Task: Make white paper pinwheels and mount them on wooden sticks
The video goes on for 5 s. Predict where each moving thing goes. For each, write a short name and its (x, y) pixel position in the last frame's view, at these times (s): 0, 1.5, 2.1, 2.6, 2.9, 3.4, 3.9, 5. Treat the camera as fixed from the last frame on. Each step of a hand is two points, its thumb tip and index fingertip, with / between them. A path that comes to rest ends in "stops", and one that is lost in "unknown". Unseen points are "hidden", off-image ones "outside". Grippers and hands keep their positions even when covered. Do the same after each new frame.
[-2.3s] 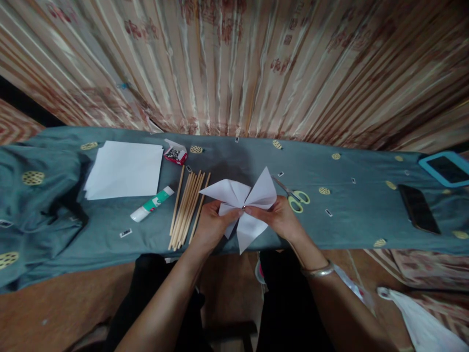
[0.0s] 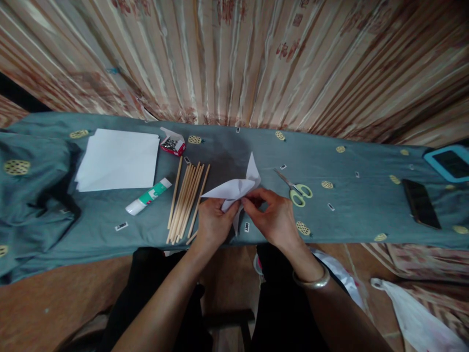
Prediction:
white paper pinwheel: (239, 193) (238, 195) (238, 197) (240, 198) (235, 190) (225, 189) (230, 189) (235, 192)
small metal thumbtack: hidden hidden (243, 205) (245, 206) (253, 207) (259, 204) stops
left hand: (239, 201)/(240, 201) (238, 202)/(241, 205) (240, 204)/(240, 202) (241, 205)/(241, 201) (234, 197)/(230, 194) (228, 191)/(221, 183) (233, 193)/(226, 188) (239, 199)/(233, 193)
right hand: (245, 199)/(243, 201) (244, 200)/(243, 200) (245, 205)/(244, 205) (246, 208)/(246, 209) (256, 209)/(257, 212) (269, 204)/(264, 204) (241, 215)/(234, 214) (242, 198)/(243, 202)

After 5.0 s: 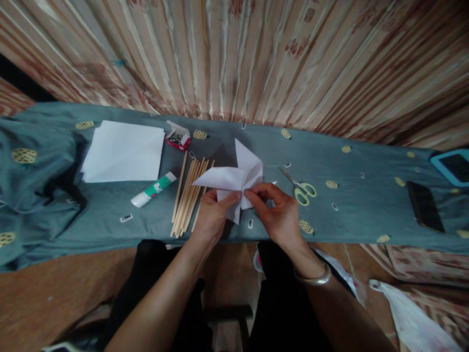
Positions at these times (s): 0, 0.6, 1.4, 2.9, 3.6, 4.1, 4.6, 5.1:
white paper pinwheel: (241, 187) (242, 187) (222, 182) (224, 180) (225, 179) (228, 180) (234, 180) (235, 184)
small metal thumbtack: (263, 201) (263, 201) (263, 201) hidden hidden (254, 207) (241, 189) (240, 189)
left hand: (245, 194)/(238, 188) (248, 196)/(240, 189) (226, 182)/(216, 177) (227, 181)/(219, 176) (228, 180)/(220, 174) (230, 182)/(224, 178) (238, 186)/(234, 185) (240, 188)/(234, 183)
right hand: (247, 193)/(248, 198) (249, 194)/(249, 198) (284, 189)/(279, 187) (259, 200)/(255, 203) (259, 199)/(254, 200) (259, 209)/(254, 210) (246, 193)/(240, 194) (243, 192)/(240, 191)

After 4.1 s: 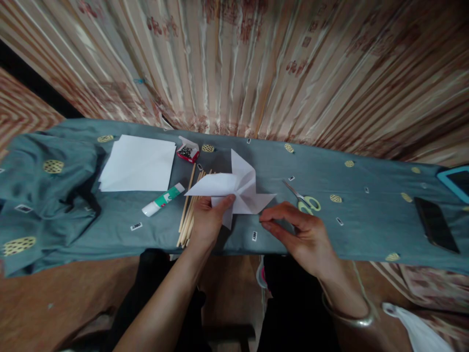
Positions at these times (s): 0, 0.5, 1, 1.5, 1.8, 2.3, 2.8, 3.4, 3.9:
white paper pinwheel: (235, 193) (241, 194) (242, 197) (241, 197) (241, 198) (242, 200) (242, 199) (244, 199) (248, 203)
small metal thumbtack: (260, 221) (248, 202) (246, 202) (245, 202) (244, 203) (245, 204) (246, 204) (247, 205) (249, 209)
left hand: (237, 195)/(232, 191) (245, 199)/(241, 198) (247, 201)/(241, 196) (245, 202)/(242, 195) (243, 202)/(242, 197) (244, 203)/(243, 196) (247, 206)/(246, 200) (247, 206)/(246, 199) (249, 210)/(246, 205)
right hand: (265, 223)/(260, 223) (252, 207)/(247, 207) (250, 205)/(247, 204) (249, 205)/(247, 204) (248, 206)/(247, 205) (247, 206)/(247, 205) (249, 206)/(248, 205) (249, 205)/(261, 179) (249, 210)/(268, 169)

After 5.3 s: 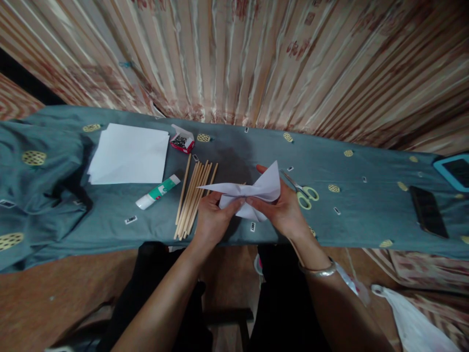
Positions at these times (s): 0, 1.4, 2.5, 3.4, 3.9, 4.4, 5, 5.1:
white paper pinwheel: (245, 196) (245, 195) (253, 254) (305, 243) (304, 239) (304, 236) (252, 216) (249, 217)
wooden stick: hidden hidden (228, 203) (264, 224) (271, 229) (271, 228) (230, 280) (228, 282)
left hand: (245, 200)/(242, 194) (247, 201)/(241, 196) (228, 208)/(231, 205) (268, 227)/(265, 228) (269, 236)/(267, 234) (268, 238)/(266, 239) (248, 252)/(245, 251) (247, 253)/(244, 252)
right hand: (246, 199)/(256, 169) (246, 200)/(256, 171) (271, 253)/(277, 212) (309, 228)/(334, 188) unknown

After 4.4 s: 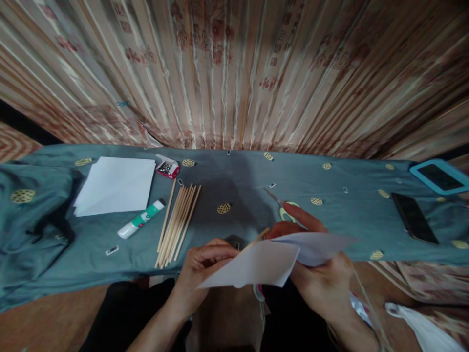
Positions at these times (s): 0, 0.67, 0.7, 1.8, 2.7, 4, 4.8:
white paper pinwheel: (270, 258) (233, 237) (231, 239) (226, 242) stops
wooden stick: (243, 250) (209, 311) (207, 313) (214, 309) (215, 309) (217, 308) (213, 311)
left hand: (238, 262)/(240, 262) (228, 277)/(226, 276) (226, 279)/(225, 278) (224, 284)/(222, 281) (224, 284)/(224, 277) (224, 284)/(224, 280) (223, 285)/(225, 276)
right hand: (272, 246)/(281, 210) (235, 241)/(234, 228) (233, 242)/(232, 230) (229, 243)/(230, 236) stops

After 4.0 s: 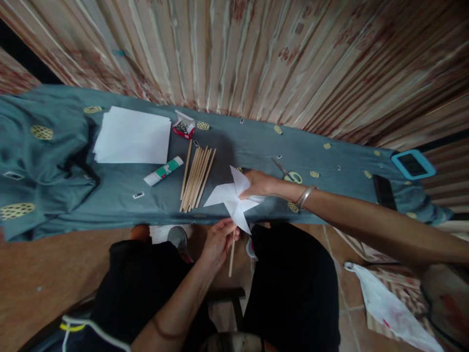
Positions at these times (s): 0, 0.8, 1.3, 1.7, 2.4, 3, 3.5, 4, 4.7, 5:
white paper pinwheel: (237, 199) (237, 199) (256, 212) (296, 268) (301, 267) (241, 206) stops
wooden stick: (234, 240) (231, 241) (242, 243) (254, 245) (256, 246) (232, 245) stops
left hand: (241, 223)/(238, 223) (241, 222)/(238, 220) (239, 231)/(240, 236) (245, 249)/(253, 246) (249, 248)/(258, 249) (243, 230)/(239, 228) (242, 228)/(239, 227) (243, 229)/(240, 227) (231, 222)/(234, 221) (240, 208)/(241, 215)
right hand: (241, 199)/(239, 194) (241, 200)/(240, 195) (275, 215)/(268, 207) (326, 289)/(319, 250) (309, 265)/(311, 240) (246, 204)/(246, 201) (244, 205)/(241, 200) stops

